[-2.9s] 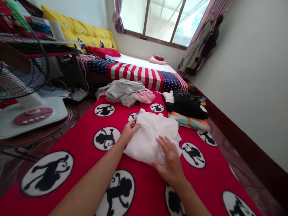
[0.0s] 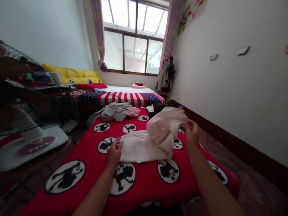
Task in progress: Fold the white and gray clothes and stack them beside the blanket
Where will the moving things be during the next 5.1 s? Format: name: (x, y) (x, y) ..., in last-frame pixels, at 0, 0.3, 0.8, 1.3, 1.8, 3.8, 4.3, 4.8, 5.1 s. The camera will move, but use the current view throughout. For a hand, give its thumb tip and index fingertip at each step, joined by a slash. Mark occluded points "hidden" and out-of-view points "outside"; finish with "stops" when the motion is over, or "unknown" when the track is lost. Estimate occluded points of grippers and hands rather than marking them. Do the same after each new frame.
white button-up shirt: (155, 137) (158, 145) (133, 150) (126, 150) (128, 165) (138, 135) (138, 139) stops
left hand: (122, 144)/(120, 140) (128, 149)/(128, 145) (83, 145)/(83, 142) (131, 158)/(132, 146) (136, 204)/(140, 199) (102, 106)/(105, 100) (124, 173)/(128, 173) (132, 161)/(137, 155) (132, 164)/(135, 166)
right hand: (189, 129)/(192, 125) (176, 149)/(177, 146) (177, 150)/(176, 146) (167, 152)/(165, 149) (157, 159)/(156, 154) unknown

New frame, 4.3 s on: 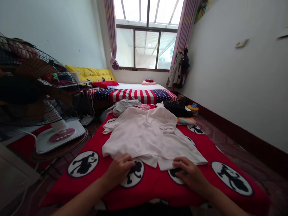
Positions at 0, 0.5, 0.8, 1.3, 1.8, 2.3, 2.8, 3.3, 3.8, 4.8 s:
left hand: (133, 166)/(137, 166) (141, 155)/(146, 150) (140, 158)/(144, 160) (137, 171)/(141, 173) (149, 177)/(156, 168) (150, 179)/(156, 168) (150, 173)/(152, 166) (143, 160)/(147, 159) (152, 176)/(152, 171) (113, 154)/(113, 150)
right hand: (177, 171)/(172, 166) (164, 154)/(162, 155) (170, 138)/(170, 141) (166, 174)/(163, 169) (158, 164)/(154, 166) (160, 165)/(156, 161) (162, 161)/(160, 160) (148, 168)/(145, 168) (165, 167)/(166, 162) (176, 164)/(176, 161)

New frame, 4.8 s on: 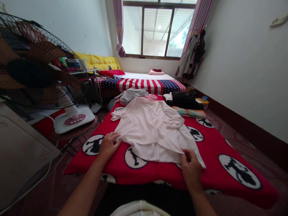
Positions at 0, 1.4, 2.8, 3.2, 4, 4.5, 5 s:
left hand: (122, 139)/(121, 136) (101, 147)/(108, 144) (149, 156)/(152, 156) (153, 159)/(156, 158) (151, 161)/(157, 159) (148, 154)/(149, 157) (153, 156)/(151, 160)
right hand: (183, 154)/(182, 151) (222, 166)/(211, 156) (158, 158)/(156, 159) (157, 162)/(153, 164) (162, 161)/(157, 161) (164, 157)/(161, 158) (165, 163)/(163, 164)

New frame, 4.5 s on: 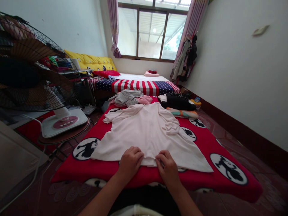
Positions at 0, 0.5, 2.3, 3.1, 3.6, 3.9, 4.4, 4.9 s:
left hand: (142, 156)/(144, 158) (148, 158)/(146, 162) (157, 149)/(154, 137) (157, 151)/(156, 137) (152, 145)/(155, 137) (152, 145)/(155, 138) (147, 123)/(148, 116) (132, 109)/(133, 106)
right hand: (159, 159)/(156, 159) (160, 165)/(158, 166) (188, 116)/(191, 114) (167, 110)/(166, 110) (160, 109)/(164, 104) (147, 117)/(147, 113) stops

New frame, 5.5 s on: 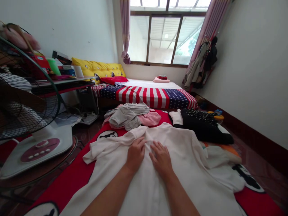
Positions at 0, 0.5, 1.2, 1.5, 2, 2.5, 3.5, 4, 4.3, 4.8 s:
white button-up shirt: (151, 174) (151, 174) (155, 176) (156, 177) (162, 181) (162, 180) (166, 184) (159, 180) (159, 181) (157, 179)
left hand: (143, 145)/(148, 140) (140, 138)/(142, 137) (147, 144)/(145, 138) (144, 152)/(143, 150) (155, 186)/(156, 183) (149, 149)/(148, 139) (165, 169)/(175, 172) (139, 142)/(137, 148) (140, 155)/(138, 151) (151, 161)/(152, 156)
right hand: (151, 153)/(150, 145) (153, 148)/(151, 144) (166, 151)/(166, 149) (170, 150)/(170, 149) (174, 151)/(174, 151) (174, 150)/(174, 150) (169, 143)/(167, 144) (166, 142)/(164, 143) (161, 144)/(165, 142) (160, 141)/(159, 132)

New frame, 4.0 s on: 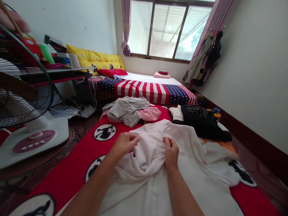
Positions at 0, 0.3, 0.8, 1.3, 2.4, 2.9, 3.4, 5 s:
white button-up shirt: (158, 174) (157, 175) (156, 173) (148, 171) (149, 172) (147, 187) (145, 184) (148, 180)
left hand: (138, 136)/(136, 142) (138, 150)/(136, 146) (150, 156)/(151, 151) (117, 126)/(119, 120) (149, 150)/(149, 140) (130, 209)/(134, 174) (98, 153)/(102, 150) (92, 111)/(94, 110)
right hand: (166, 137)/(164, 138) (160, 140)/(164, 137) (161, 136)/(159, 127) (154, 139)/(154, 135) (159, 141)/(163, 133) (161, 164)/(165, 152) unknown

